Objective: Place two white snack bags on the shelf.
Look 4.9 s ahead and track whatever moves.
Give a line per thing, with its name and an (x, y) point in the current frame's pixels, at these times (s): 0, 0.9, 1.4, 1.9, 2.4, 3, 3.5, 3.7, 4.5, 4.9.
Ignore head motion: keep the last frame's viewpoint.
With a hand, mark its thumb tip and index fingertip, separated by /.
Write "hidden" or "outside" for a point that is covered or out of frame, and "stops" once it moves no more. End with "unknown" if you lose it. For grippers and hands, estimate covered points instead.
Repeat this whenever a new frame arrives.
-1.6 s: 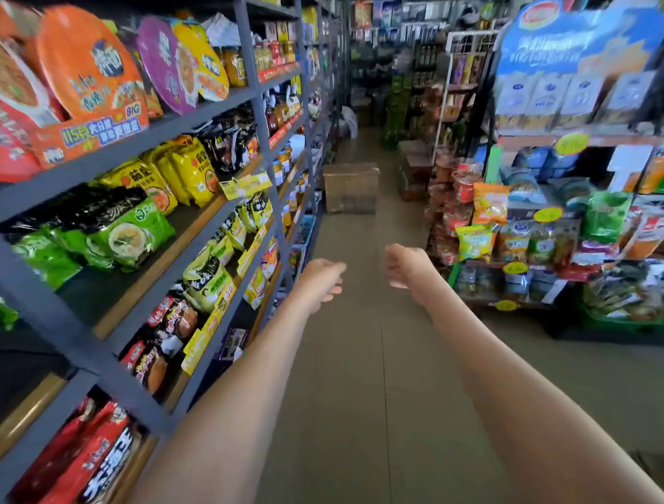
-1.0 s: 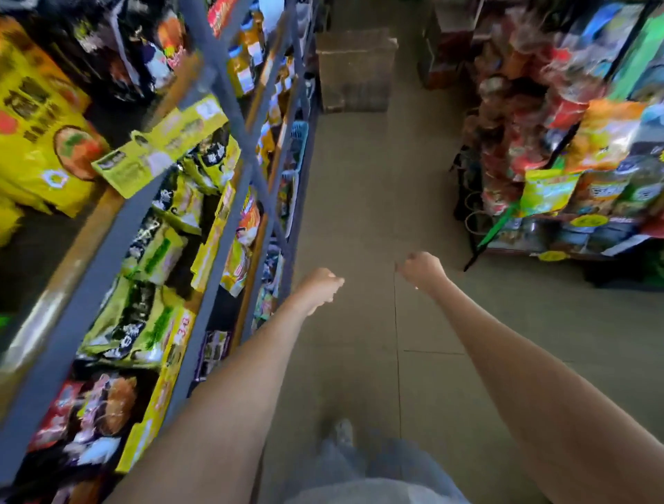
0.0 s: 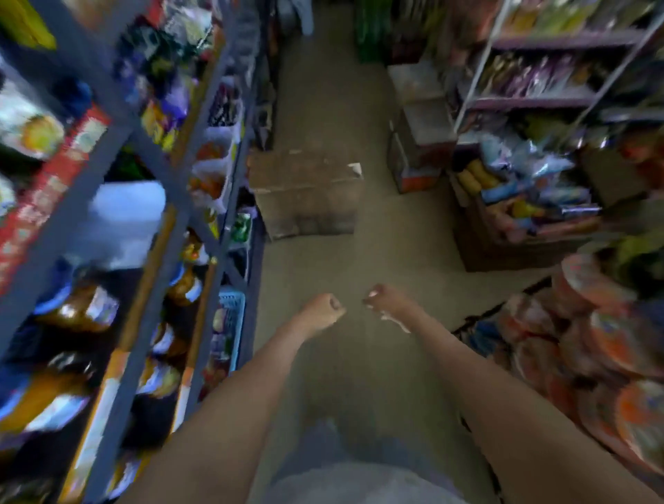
left hand: (344, 306)/(343, 309) (449, 99)/(447, 105) (524, 111)/(518, 122) (561, 93)/(553, 104) (559, 104)/(552, 118) (596, 119)/(595, 127) (592, 126)/(602, 123) (583, 135)/(588, 134) (544, 157)/(535, 178) (551, 151)/(539, 175)
right hand: (363, 301)/(364, 302) (523, 115)/(519, 113) (591, 125)/(589, 127) (602, 102)/(610, 99) (583, 104)/(585, 103) (609, 105)/(606, 111) (600, 110)/(600, 112) (581, 116)/(578, 122) (541, 161)/(526, 157) (547, 157)/(529, 155)

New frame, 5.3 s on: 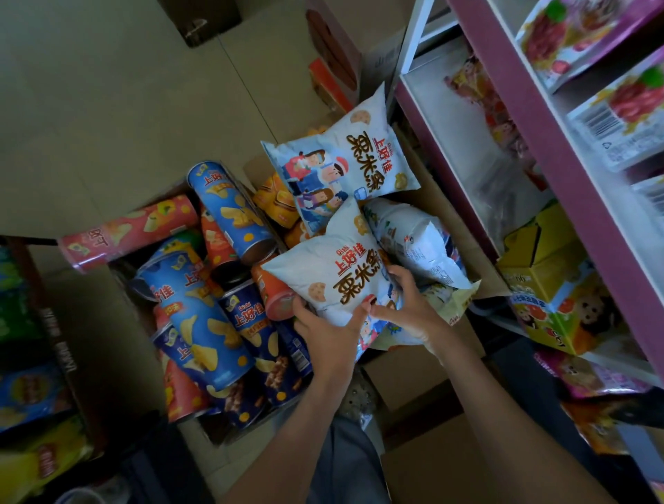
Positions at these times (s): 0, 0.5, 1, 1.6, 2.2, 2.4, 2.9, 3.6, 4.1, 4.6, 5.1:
pale blue-white corn stick bag: (342, 279) (373, 261) (396, 242) (411, 239) outside hidden hidden hidden hidden hidden hidden
pale blue-white corn stick bag: (340, 161) (340, 161) (340, 161) (336, 172) (244, 186) hidden hidden hidden hidden hidden hidden
left hand: (370, 304)/(303, 292) (375, 278)/(329, 238) (334, 167)/(309, 105) (339, 193)/(292, 168) (236, 289)/(169, 175) unknown
right hand: (361, 306)/(380, 268) (391, 284)/(391, 258) (418, 267)/(421, 228) (411, 268)/(435, 229) outside unknown

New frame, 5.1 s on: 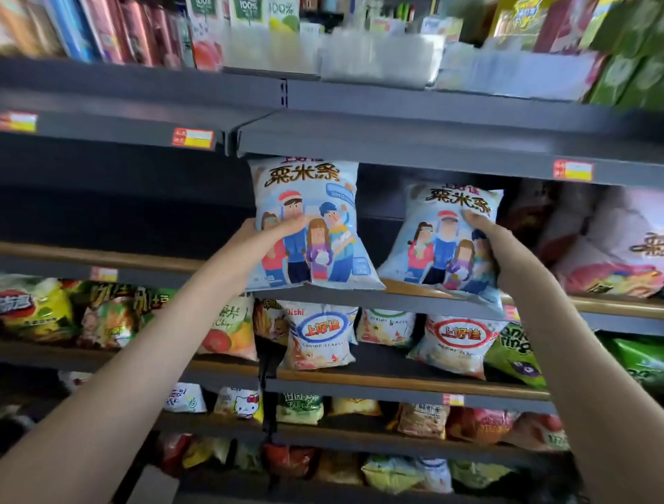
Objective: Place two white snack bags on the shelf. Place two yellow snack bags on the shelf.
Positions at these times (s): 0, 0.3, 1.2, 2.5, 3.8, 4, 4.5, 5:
pale blue-white corn stick bag: (446, 241) (456, 217) (462, 196) hidden (449, 207) (449, 207) hidden hidden
pale blue-white corn stick bag: (309, 223) (350, 213) (397, 203) (488, 212) (503, 218) (503, 218) hidden hidden
left hand: (310, 221)/(307, 219) (354, 211)/(328, 206) (400, 206)/(368, 193) (470, 251)/(449, 195) (466, 254)/(462, 214) (402, 301)/(392, 279) outside outside
right hand: (460, 211)/(465, 229) (466, 193)/(487, 203) (437, 215)/(460, 169) (475, 248)/(530, 188) (482, 258)/(487, 239) (414, 299)/(408, 288) (216, 488)/(231, 500) outside

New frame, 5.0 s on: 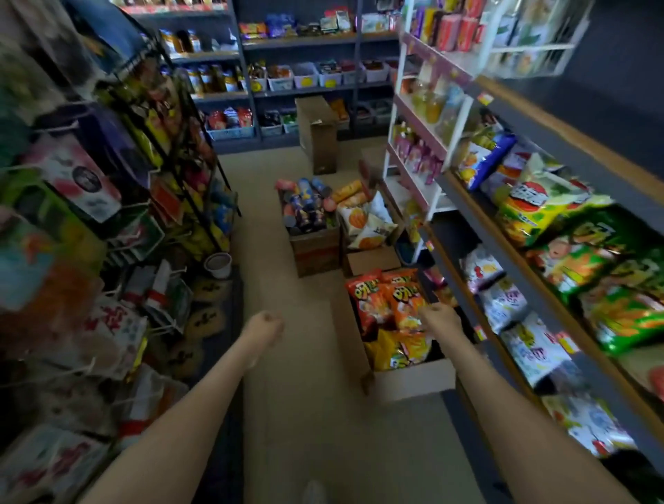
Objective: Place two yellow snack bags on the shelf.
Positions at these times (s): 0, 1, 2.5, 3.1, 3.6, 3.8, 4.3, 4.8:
pale blue-white corn stick bag: (379, 208) (379, 208) (372, 180) (387, 155) (444, 162) (491, 182) outside hidden
left hand: (282, 321)/(280, 321) (334, 172)/(333, 173) (377, 167)/(371, 183) (377, 132)/(384, 144) (418, 138)/(434, 109) (456, 154)/(489, 122) outside unknown
right hand: (415, 307)/(417, 319) (377, 174)/(383, 177) (370, 173)/(372, 176) (383, 136)/(405, 132) (424, 150)/(475, 141) (460, 151)/(535, 151) outside unknown

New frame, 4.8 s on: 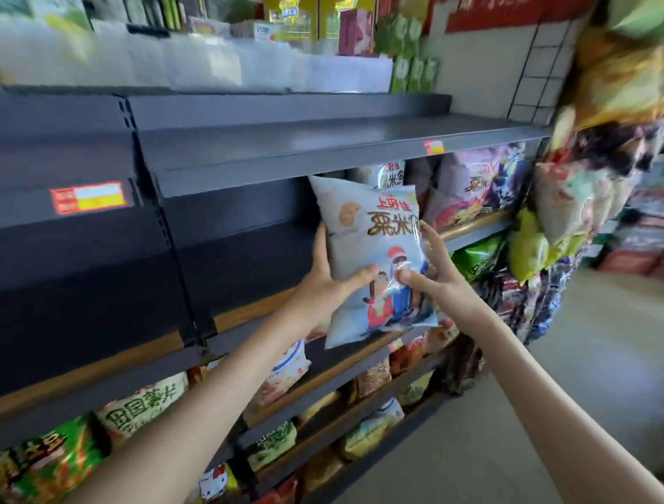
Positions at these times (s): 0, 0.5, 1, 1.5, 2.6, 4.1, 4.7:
pale blue-white corn stick bag: (373, 258) (348, 229) (315, 219) (298, 223) (365, 226) (415, 196) (417, 196)
left hand: (375, 266)/(327, 219) (370, 230)/(292, 219) (324, 239)/(258, 208) (303, 233)/(239, 219) (385, 260)/(326, 233) (411, 216)/(375, 200) (411, 210)/(371, 199)
right hand: (392, 272)/(417, 220) (376, 250)/(358, 194) (331, 257)/(323, 178) (306, 259)/(310, 189) (390, 259)/(381, 195) (418, 222)/(438, 185) (423, 208)/(444, 171)

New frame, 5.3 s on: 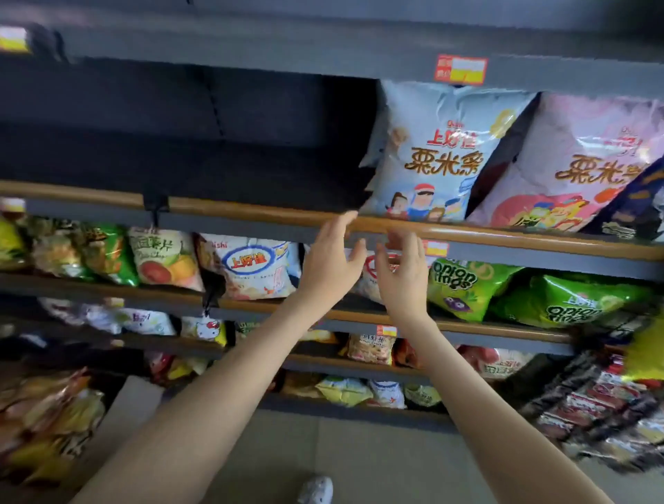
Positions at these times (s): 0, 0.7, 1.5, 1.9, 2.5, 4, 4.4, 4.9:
left hand: (362, 239)/(356, 211) outside outside outside outside outside outside outside
right hand: (382, 247)/(387, 231) (52, 397)/(52, 404) outside outside outside outside outside outside

